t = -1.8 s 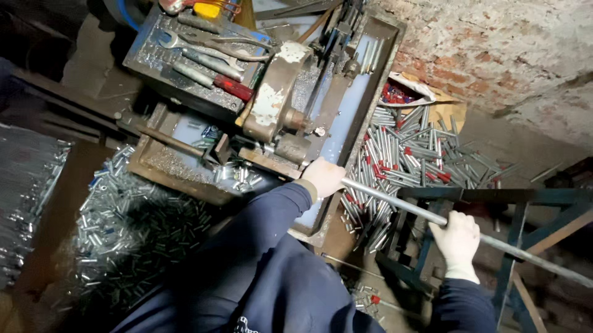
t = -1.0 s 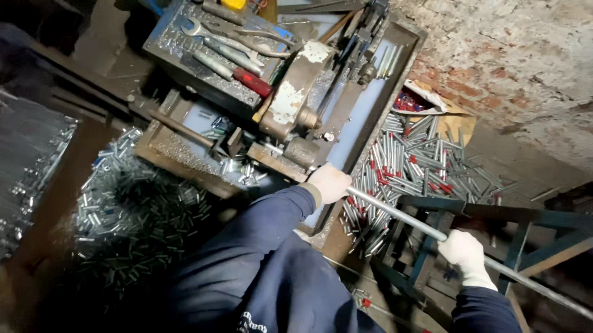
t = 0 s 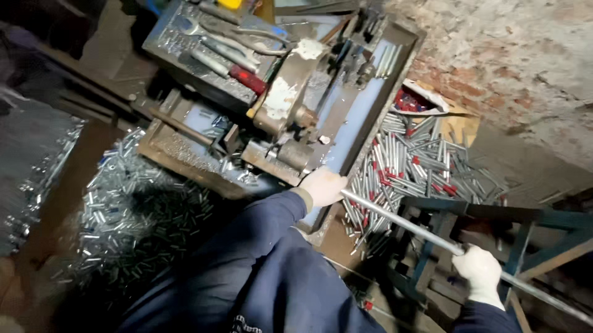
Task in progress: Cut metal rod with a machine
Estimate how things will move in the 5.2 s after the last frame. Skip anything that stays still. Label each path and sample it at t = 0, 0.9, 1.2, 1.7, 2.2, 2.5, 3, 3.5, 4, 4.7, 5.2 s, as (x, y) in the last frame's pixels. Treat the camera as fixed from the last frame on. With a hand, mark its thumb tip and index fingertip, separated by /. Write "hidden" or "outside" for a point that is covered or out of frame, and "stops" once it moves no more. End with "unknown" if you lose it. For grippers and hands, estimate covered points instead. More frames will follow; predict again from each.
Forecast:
long silver metal rod: (424, 233) (429, 231) (426, 228) (424, 222) (426, 236) (430, 232) (427, 221) (425, 233) (427, 233) (423, 226) (425, 223)
right hand: (457, 256)/(463, 254) (444, 246)/(450, 246) (450, 248)/(458, 252) (447, 239)/(454, 235) (429, 242)/(442, 248) (436, 242)/(448, 244) (441, 237)/(453, 237) (451, 253)/(461, 244) (438, 243)/(450, 248) (443, 241)/(445, 241) (430, 235)/(446, 230)

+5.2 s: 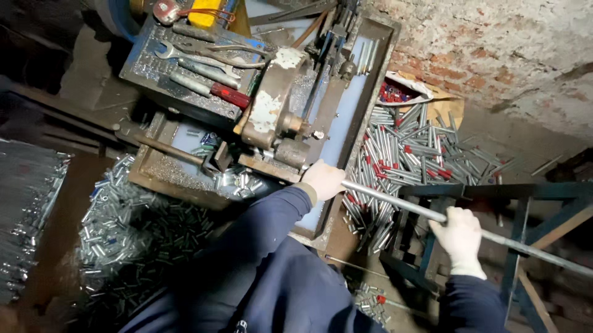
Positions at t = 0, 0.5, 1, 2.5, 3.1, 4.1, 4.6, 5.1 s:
left hand: (348, 188)/(340, 183) (344, 201)/(335, 193) (351, 194)/(341, 188) (343, 192)/(335, 190) (335, 194)/(332, 188) (344, 195)/(337, 189) (351, 188)/(341, 184) (344, 194)/(336, 189)
right hand: (432, 224)/(447, 216) (431, 233)/(444, 232) (439, 227)/(447, 226) (451, 231)/(457, 234) (451, 229)/(454, 231) (435, 229)/(447, 229) (443, 223)/(453, 219) (455, 234)/(458, 228)

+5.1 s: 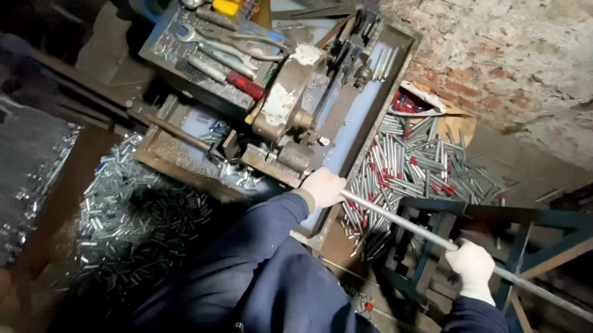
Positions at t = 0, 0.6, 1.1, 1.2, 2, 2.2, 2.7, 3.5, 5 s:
right hand: (452, 248)/(456, 243) (436, 244)/(446, 242) (442, 240)/(444, 241) (439, 236)/(443, 238) (425, 241)/(437, 241) (429, 240)/(441, 243) (439, 237)/(447, 235) (441, 243)/(447, 244) (427, 237)/(444, 233)

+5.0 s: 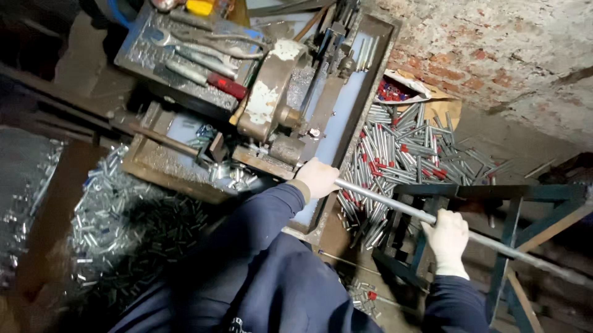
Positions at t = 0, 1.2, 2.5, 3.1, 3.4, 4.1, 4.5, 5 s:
right hand: (423, 225)/(439, 220) (434, 222)/(441, 219) (446, 233)/(450, 235) (428, 224)/(442, 219) (422, 228)/(433, 228) (437, 223)/(445, 223) (439, 226)/(447, 218) (446, 235)/(459, 235)

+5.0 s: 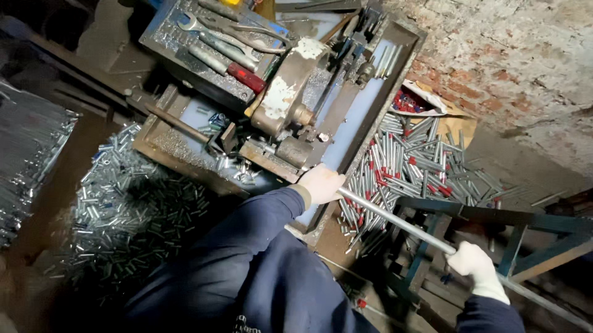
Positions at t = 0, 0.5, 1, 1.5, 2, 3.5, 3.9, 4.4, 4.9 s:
right hand: (445, 254)/(458, 255) (438, 248)/(445, 252) (437, 246)/(444, 252) (439, 238)/(444, 250) (442, 237)/(447, 244) (429, 235)/(438, 234) (447, 256)/(457, 259) (446, 241)/(451, 256) (438, 242)/(445, 252)

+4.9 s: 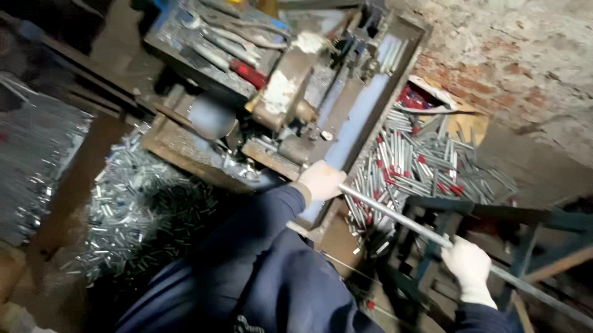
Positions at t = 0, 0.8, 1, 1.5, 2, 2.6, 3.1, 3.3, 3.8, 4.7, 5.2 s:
right hand: (445, 240)/(452, 250) (447, 246)/(455, 250) (445, 238)/(450, 246) (440, 238)/(452, 238) (421, 241)/(433, 246) (434, 237)/(444, 237) (448, 238)/(455, 242) (451, 246)/(459, 245) (446, 236)/(452, 252) (433, 243)/(444, 244) (440, 243)/(448, 244)

